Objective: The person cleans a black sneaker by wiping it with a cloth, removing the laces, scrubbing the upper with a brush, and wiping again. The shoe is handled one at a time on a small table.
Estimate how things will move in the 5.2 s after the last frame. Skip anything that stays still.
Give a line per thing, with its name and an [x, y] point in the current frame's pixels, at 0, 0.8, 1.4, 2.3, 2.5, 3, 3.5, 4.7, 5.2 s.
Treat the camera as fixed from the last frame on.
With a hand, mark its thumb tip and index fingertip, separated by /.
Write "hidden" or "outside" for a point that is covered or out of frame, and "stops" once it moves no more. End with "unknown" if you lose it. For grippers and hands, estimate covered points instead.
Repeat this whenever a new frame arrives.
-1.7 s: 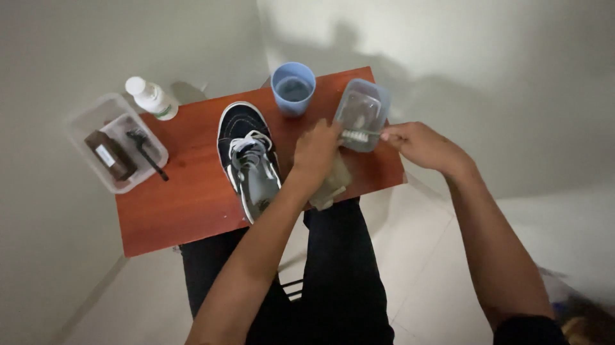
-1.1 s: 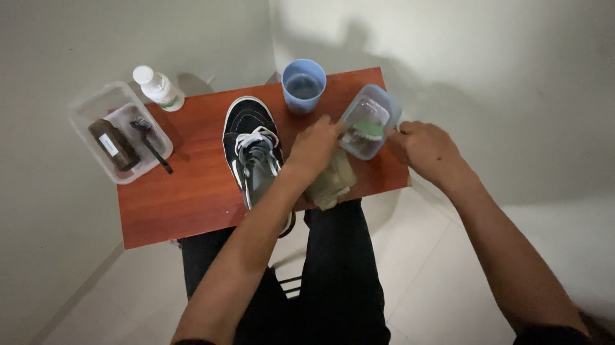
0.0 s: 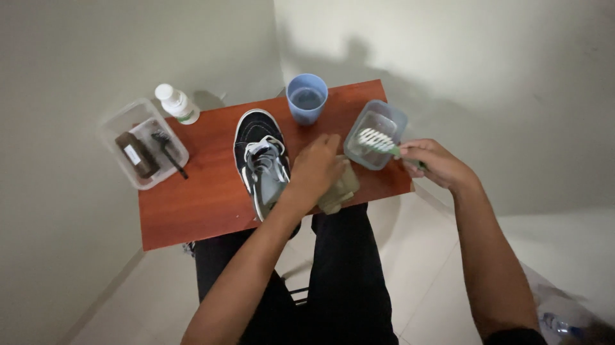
black sneaker with white stripe: [263, 165] [259, 167] [246, 186] [243, 187] [241, 183] [245, 187] [245, 192] [229, 184] [234, 178]
green scrub brush: [389, 147] [385, 151] [373, 158] [326, 98] [312, 92] [314, 90] [318, 94] [223, 208] [226, 201]
left hand: [340, 164]/[337, 141] [278, 211]/[291, 208] [256, 223]/[254, 221] [244, 243]/[235, 236] [239, 246]/[231, 240] [224, 250]/[194, 236] [217, 250]/[204, 249] [223, 240]/[181, 228] [230, 235]/[190, 222]
right hand: [396, 151]/[400, 164] [386, 162]/[380, 166] [375, 177]/[365, 174] [343, 98]/[361, 107] [321, 89]/[340, 97] [332, 89]/[346, 94] [331, 105]/[330, 117] [217, 212]/[241, 201] [221, 200]/[243, 196]

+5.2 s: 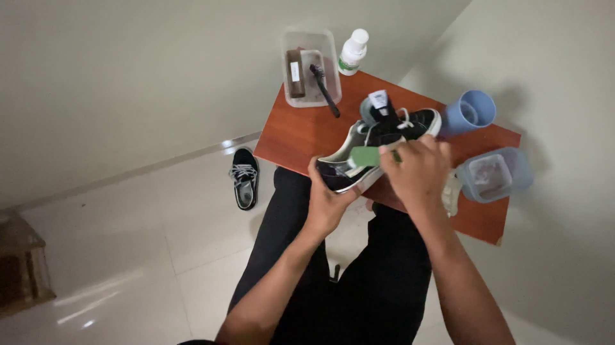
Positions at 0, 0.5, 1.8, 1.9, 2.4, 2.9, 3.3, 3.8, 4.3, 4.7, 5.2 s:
green scrub brush: [377, 156] [377, 147] [377, 149] [354, 166] [367, 169] [367, 173] [372, 157] [364, 157] [379, 154] [391, 147] [385, 159]
left hand: [366, 185]/[326, 154] [362, 177]/[319, 139] [357, 174]/[321, 139] [357, 175]/[321, 141] [361, 181]/[322, 140] [364, 182]/[328, 144] [359, 181]/[319, 145] stops
right hand: [375, 153]/[393, 161] [380, 145]/[397, 156] [383, 139]/[396, 157] [371, 148]/[385, 162] [377, 153]/[393, 166] [387, 155]/[394, 170] [388, 140]/[398, 158] [382, 140]/[395, 153] [397, 135]/[409, 155] [402, 136]/[416, 153] [403, 148]/[412, 164]

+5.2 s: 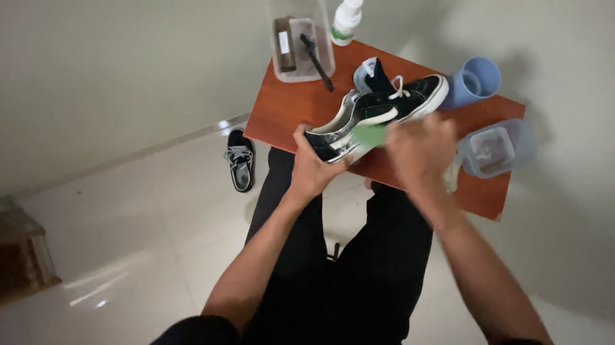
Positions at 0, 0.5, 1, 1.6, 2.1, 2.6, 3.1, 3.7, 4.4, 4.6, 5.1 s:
black sneaker with white stripe: [375, 113] [373, 113] [369, 108] [375, 117] [376, 115] [365, 106] [358, 108] [362, 102] [359, 109] stops
green scrub brush: [379, 136] [358, 142] [338, 145] [450, 111] [474, 83] [504, 80] [372, 109] [341, 125] [350, 140] [370, 120] [353, 129]
left hand: [356, 160]/[310, 126] [352, 163]/[306, 128] [354, 162]/[306, 131] [358, 162]/[312, 133] [354, 160]/[310, 127] [340, 143]/[298, 116] [323, 136]/[297, 113] [327, 139]/[301, 117] [339, 153]/[298, 123] stops
right hand: [397, 123]/[408, 140] [381, 127]/[390, 141] [357, 132]/[368, 150] [469, 106]/[475, 124] [485, 73]/[500, 83] [526, 78]/[529, 113] [378, 100]/[394, 116] [360, 112]/[372, 127] [378, 129]/[383, 145] [385, 113]/[393, 136] [367, 120]/[376, 142]

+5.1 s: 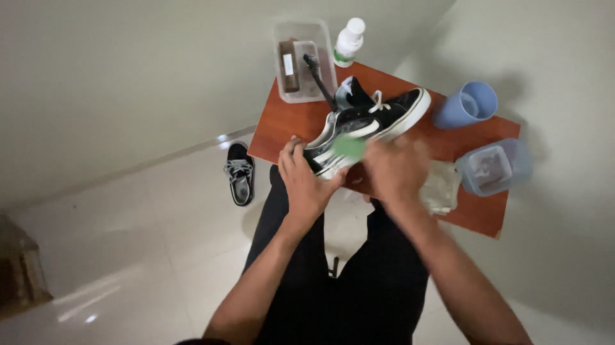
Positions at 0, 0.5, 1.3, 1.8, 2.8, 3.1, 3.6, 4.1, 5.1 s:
green scrub brush: [357, 149] [379, 135] [390, 132] [381, 135] [404, 131] [396, 135] [372, 143] [377, 145] [362, 143]
left hand: [344, 171]/[304, 143] [346, 170]/[307, 145] [350, 176]/[318, 157] [350, 177]/[318, 157] [347, 182]/[318, 161] [349, 177]/[314, 155] [346, 180]/[314, 152] [346, 180]/[316, 152] [352, 183]/[321, 154]
right hand: [372, 141]/[380, 161] [390, 129]/[394, 151] [404, 124]/[410, 145] [398, 129]/[405, 152] [410, 135]/[413, 158] [404, 134]/[406, 156] [381, 139]/[389, 163] [383, 142]/[388, 162] [376, 140]/[382, 162]

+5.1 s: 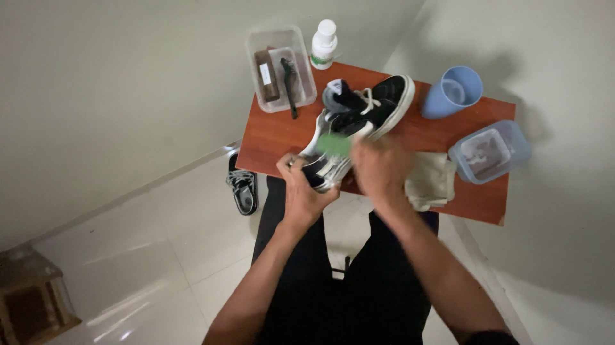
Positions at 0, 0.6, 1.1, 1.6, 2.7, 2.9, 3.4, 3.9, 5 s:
black sneaker with white stripe: [354, 127] [353, 126] [357, 130] [357, 133] [360, 142] [360, 142] [360, 142] [360, 142] [359, 155]
green scrub brush: [344, 146] [341, 160] [315, 171] [346, 175] [495, 150] [487, 151] [484, 165] stops
beige cloth: [430, 180] [430, 180] [430, 180] [430, 180] [430, 180] [430, 180] [451, 179] [443, 207] [367, 157]
left hand: [340, 187]/[306, 161] [339, 188]/[300, 159] [340, 185]/[295, 160] [341, 189]/[302, 162] [395, 234]/[388, 216] [443, 223]/[451, 200] [442, 209]/[455, 179] [431, 221]/[439, 208] [303, 160]/[309, 152]
right hand: [357, 142]/[367, 162] [348, 149]/[360, 173] [328, 159]/[343, 183] [355, 163]/[363, 191] [507, 170]/[507, 166] [494, 172]/[501, 163] [479, 209]/[494, 205] [437, 205]/[440, 197] [364, 168]/[379, 157]

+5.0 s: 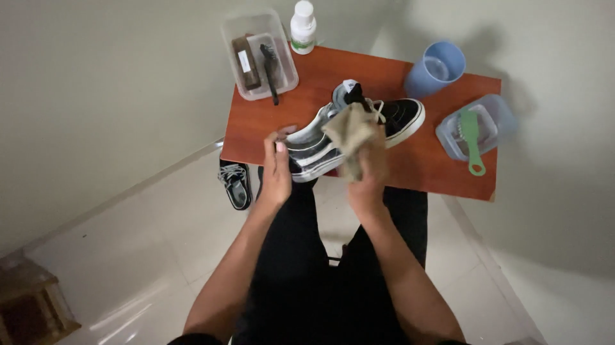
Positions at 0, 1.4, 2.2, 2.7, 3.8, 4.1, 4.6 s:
black sneaker with white stripe: [344, 136] [348, 129] [335, 118] [337, 115] [334, 112] stops
beige cloth: [350, 136] [384, 157] [317, 133] [300, 143] [292, 169] [330, 141] [281, 200]
left hand: [284, 142]/[291, 135] [311, 170]/[299, 134] [311, 179]/[268, 129] [310, 181]/[272, 135] [308, 179]/[271, 133] [308, 177]/[264, 132] [286, 166]/[263, 138]
right hand: [349, 147]/[362, 135] [366, 169]/[388, 159] [321, 140]/[317, 124] [301, 152]/[300, 137] [305, 176]/[308, 153] [330, 148]/[327, 130] [269, 208]/[272, 196]

